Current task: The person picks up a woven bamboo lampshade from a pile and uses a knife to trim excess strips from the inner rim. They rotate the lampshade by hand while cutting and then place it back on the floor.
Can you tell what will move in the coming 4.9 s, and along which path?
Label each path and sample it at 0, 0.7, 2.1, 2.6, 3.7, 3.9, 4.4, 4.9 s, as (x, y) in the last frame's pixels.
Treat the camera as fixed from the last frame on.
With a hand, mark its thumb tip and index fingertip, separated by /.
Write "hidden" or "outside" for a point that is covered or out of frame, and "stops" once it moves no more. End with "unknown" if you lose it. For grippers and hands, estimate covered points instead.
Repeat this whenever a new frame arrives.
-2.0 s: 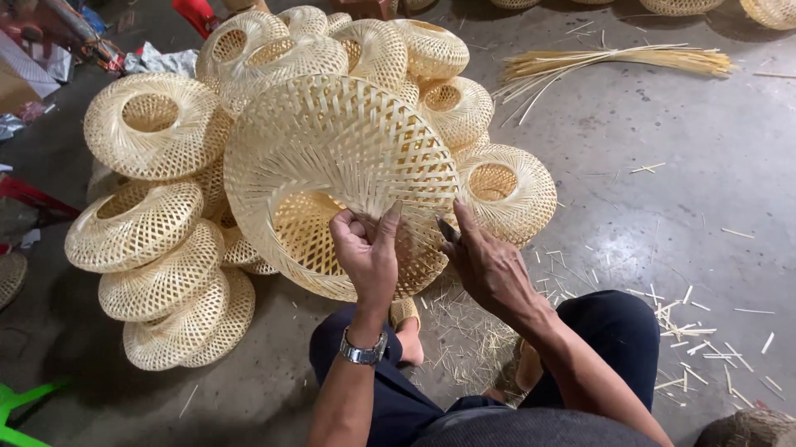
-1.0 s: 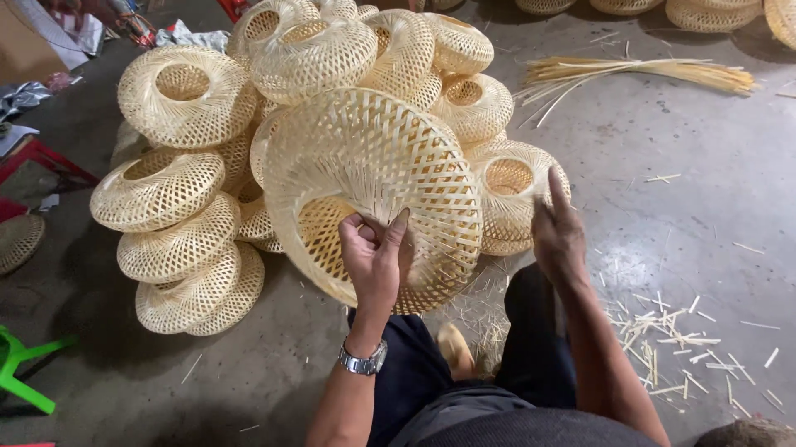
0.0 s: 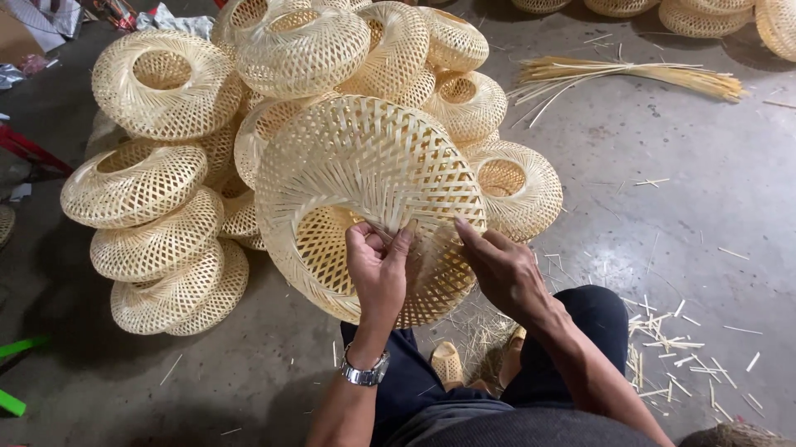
woven bamboo lampshade: (369, 211) (360, 219) (369, 224) (347, 223) (348, 222) (351, 222) (321, 217) (372, 267)
wooden-handled knife: (504, 271) (593, 269) (509, 269) (527, 277) (484, 304) (491, 285) (510, 277) (506, 302)
left hand: (406, 230)/(384, 225) (401, 238)/(378, 233) (407, 249)/(386, 244) (398, 245)/(378, 244) (402, 240)/(381, 237) (399, 239)/(379, 236) (405, 249)/(385, 246) (382, 285)/(375, 277)
right hand: (460, 254)/(453, 223) (579, 214)/(596, 184) (474, 248)/(467, 218) (498, 244)/(500, 207) (432, 288)/(416, 258) (441, 269)/(435, 224) (449, 257)/(453, 202) (451, 286)/(466, 225)

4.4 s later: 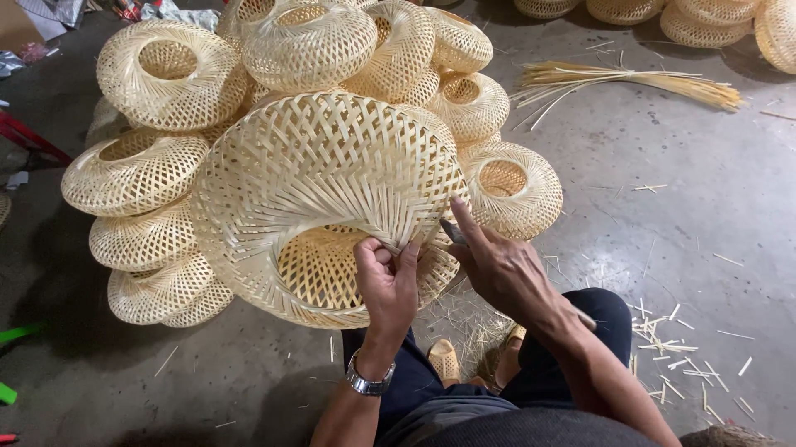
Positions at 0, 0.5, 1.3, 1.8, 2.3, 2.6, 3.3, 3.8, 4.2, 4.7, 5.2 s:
woven bamboo lampshade: (330, 210) (377, 262) (369, 270) (373, 265) (375, 268) (377, 259) (369, 255) (376, 258) (374, 243) (361, 243) (361, 242)
wooden-handled knife: (516, 276) (509, 302) (507, 297) (507, 296) (507, 299) (507, 299) (535, 289) (527, 287) (517, 287) (580, 272) (512, 296)
left hand: (412, 245)/(392, 242) (386, 281)/(380, 272) (374, 257)/(392, 249) (379, 263)/(389, 254) (390, 278)/(394, 282) (404, 299)/(397, 278) (414, 255)/(403, 267) (417, 253)/(417, 261) (417, 245)/(422, 239) (414, 247)/(415, 243) (415, 245)/(416, 236)
right hand: (456, 254)/(461, 200) (455, 283)/(471, 224) (458, 297)/(463, 228) (458, 289)/(465, 227) (459, 291)/(465, 227) (458, 280)/(468, 224) (459, 297)/(442, 253) (458, 293)/(431, 270) (458, 276)/(439, 248) (513, 222)/(517, 183) (448, 286)/(439, 241)

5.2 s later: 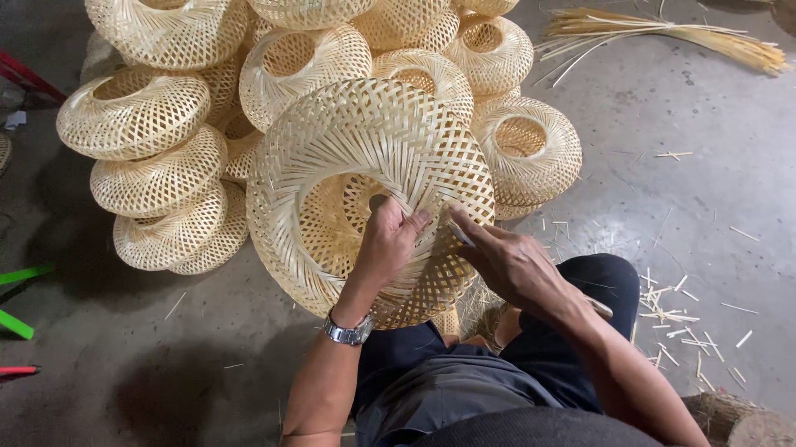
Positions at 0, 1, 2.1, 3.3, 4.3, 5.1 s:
woven bamboo lampshade: (369, 202) (374, 198) (352, 182) (364, 191) (363, 179) (361, 196)
wooden-handled knife: (529, 268) (543, 257) (554, 258) (534, 252) (506, 278) (492, 281)
left hand: (428, 209)/(429, 199) (424, 211)/(426, 206) (417, 204)/(411, 208) (417, 202)/(418, 195) (413, 201)/(410, 206) (371, 163)/(380, 159)
right hand: (460, 254)/(453, 206) (466, 246)/(435, 228) (475, 247)/(472, 192) (453, 242)/(430, 216) (480, 231)/(473, 215) (460, 237)/(460, 216)

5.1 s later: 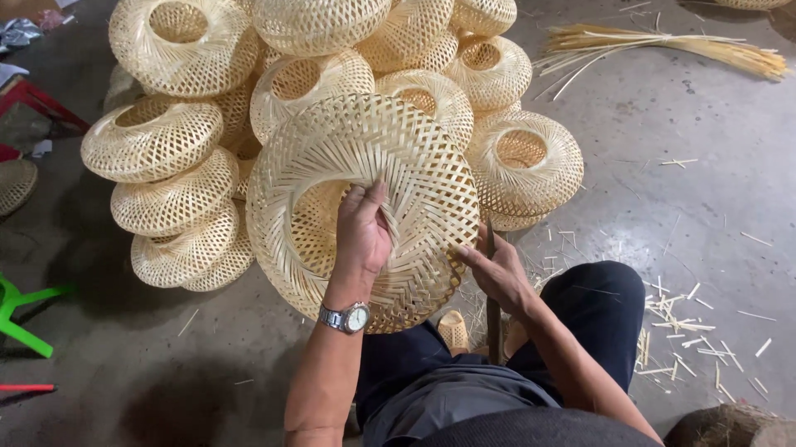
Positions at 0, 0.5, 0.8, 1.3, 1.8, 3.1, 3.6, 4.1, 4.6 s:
woven bamboo lampshade: (362, 212) (350, 216) (341, 214) (343, 210) (350, 216) (368, 225) (385, 235) (375, 226) (372, 241)
wooden-handled knife: (493, 292) (519, 303) (509, 291) (519, 267) (532, 269) (553, 258) (539, 260) (517, 287) (529, 292)
left hand: (371, 181)/(380, 177) (343, 184)/(347, 182) (338, 187)/(338, 191) (346, 194)/(351, 184) (352, 196)/(356, 180) (397, 228)/(378, 193) (391, 226)/(380, 201) (394, 226)/(386, 200) (393, 227)/(397, 234)
right hand: (459, 249)/(460, 229) (494, 235)/(487, 216) (475, 249)/(476, 224) (450, 251)/(455, 198) (452, 250)/(435, 213) (470, 251)/(458, 202) (477, 249)/(459, 209) (471, 274)/(469, 221) (500, 253)/(499, 222)

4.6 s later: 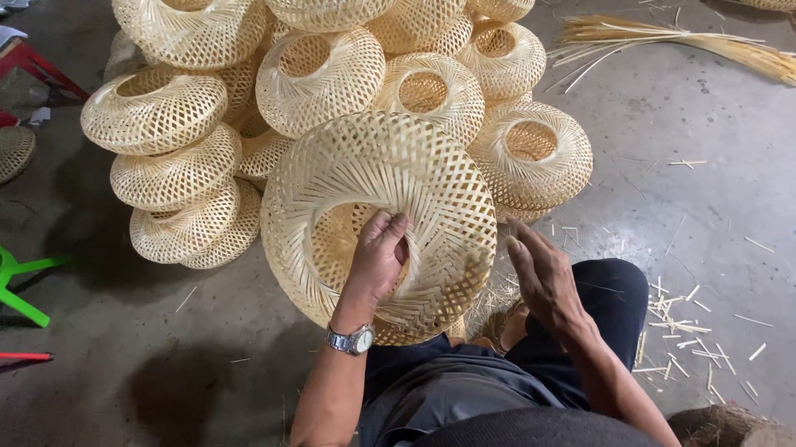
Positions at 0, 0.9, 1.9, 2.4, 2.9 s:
woven bamboo lampshade: (378, 227) (400, 225) (383, 226) (389, 229) (371, 242)
wooden-handled knife: (537, 288) (553, 274) (545, 276) (524, 281) (517, 275)
left hand: (400, 215)/(404, 222) (452, 268)/(453, 227) (441, 275)/(443, 225) (438, 279)/(444, 233) (442, 272)/(432, 230)
right hand: (510, 247)/(510, 215) (470, 269)/(457, 222) (507, 253)/(510, 207) (481, 261)/(487, 208) (495, 233)/(494, 202)

